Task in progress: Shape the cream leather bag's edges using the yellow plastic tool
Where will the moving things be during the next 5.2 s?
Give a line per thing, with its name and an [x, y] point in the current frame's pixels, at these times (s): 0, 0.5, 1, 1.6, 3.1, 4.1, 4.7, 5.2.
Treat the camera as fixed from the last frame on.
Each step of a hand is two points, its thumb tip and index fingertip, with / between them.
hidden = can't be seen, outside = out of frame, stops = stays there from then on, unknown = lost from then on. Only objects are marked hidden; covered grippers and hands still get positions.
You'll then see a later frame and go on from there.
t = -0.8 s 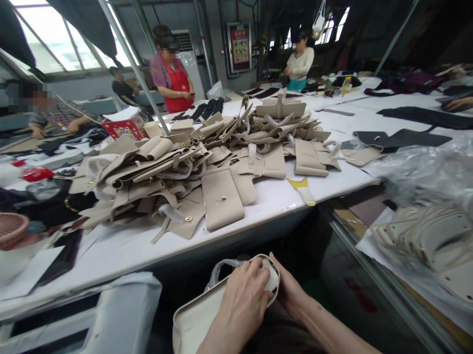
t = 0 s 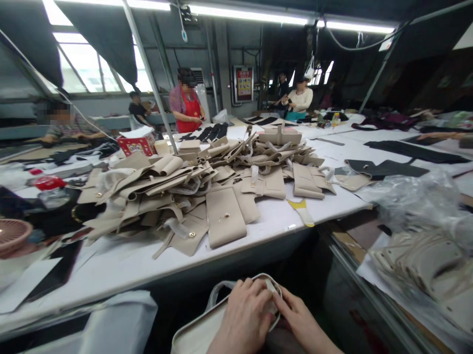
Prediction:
cream leather bag: [222, 325] [222, 319] [225, 318] [229, 330] [235, 315] [238, 316] [238, 314] [258, 292]
left hand: [271, 314]/[275, 301] [272, 320]/[276, 302] [275, 317]/[277, 306] [257, 284]/[266, 278] [261, 283]/[269, 280] [264, 285]/[272, 280] [262, 284]/[270, 279] [259, 287]/[266, 280]
right hand: [271, 292]/[262, 282] [273, 306]/[263, 291] unknown

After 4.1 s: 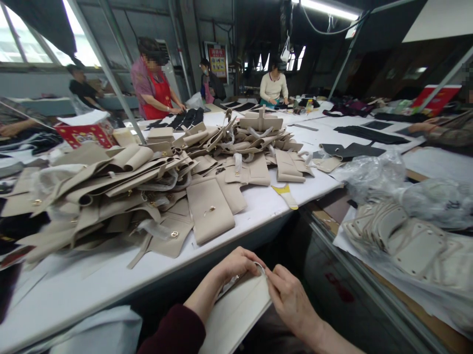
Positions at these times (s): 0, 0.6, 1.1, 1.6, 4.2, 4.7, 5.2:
cream leather bag: [235, 311] [235, 310] [253, 282] [251, 276] [231, 309] [231, 315] [228, 319]
left hand: [258, 275]/[266, 268] [256, 274]/[264, 268] [253, 277]/[260, 268] [245, 286]/[254, 266] [230, 292]/[245, 271] [243, 297]/[245, 272] [244, 300]/[244, 279]
right hand: [270, 279]/[264, 287] [261, 267]/[267, 272] [252, 272]/[260, 282] [254, 275]/[247, 274] unknown

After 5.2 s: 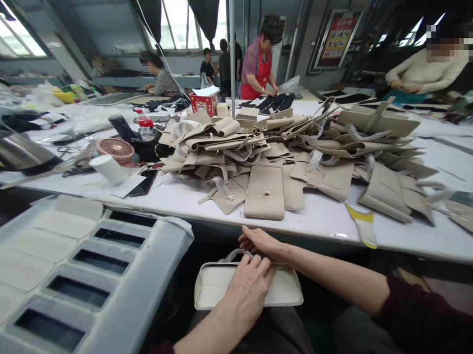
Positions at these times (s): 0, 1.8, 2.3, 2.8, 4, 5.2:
cream leather bag: [248, 285] [242, 295] [236, 289] [243, 290] [246, 289] [246, 284]
left hand: [268, 283]/[275, 268] [202, 268]/[216, 262] unknown
right hand: [243, 225]/[239, 243] [208, 264]/[202, 266] [204, 263]/[200, 268] [214, 271]/[206, 262] [243, 270]/[236, 262] unknown

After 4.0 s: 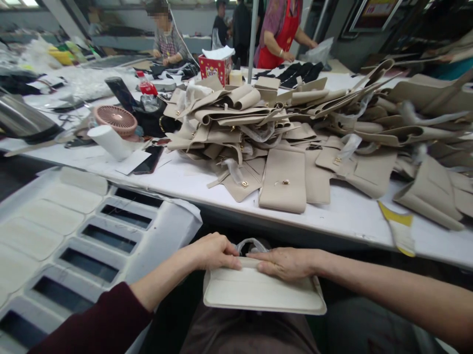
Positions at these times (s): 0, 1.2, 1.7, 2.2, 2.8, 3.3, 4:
left hand: [242, 267]/[239, 264] [298, 298]/[295, 308] [296, 296]/[295, 307] [296, 299]/[297, 311] [297, 303]/[298, 309] [276, 302]/[275, 310] [243, 303]/[245, 300]

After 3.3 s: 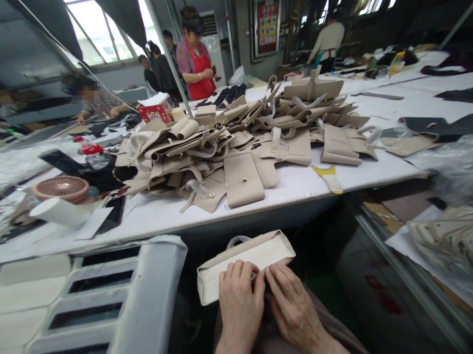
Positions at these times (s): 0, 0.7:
left hand: [258, 272]/[259, 279] [232, 288]/[233, 285]
right hand: [277, 295]/[265, 274] [254, 311]/[240, 290]

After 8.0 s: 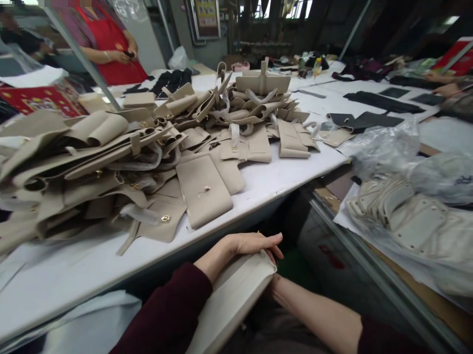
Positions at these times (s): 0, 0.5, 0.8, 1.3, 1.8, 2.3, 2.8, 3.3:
yellow plastic tool: hidden [284, 261] [314, 278] [311, 282] [299, 288] [289, 284] [288, 285] [277, 284]
left hand: [283, 236]/[285, 264] [271, 276]/[284, 262] [269, 276]/[282, 257] [275, 280]/[284, 253] [278, 278]/[284, 251] [276, 273]/[281, 246] [275, 274]/[281, 243] [275, 274]/[279, 231]

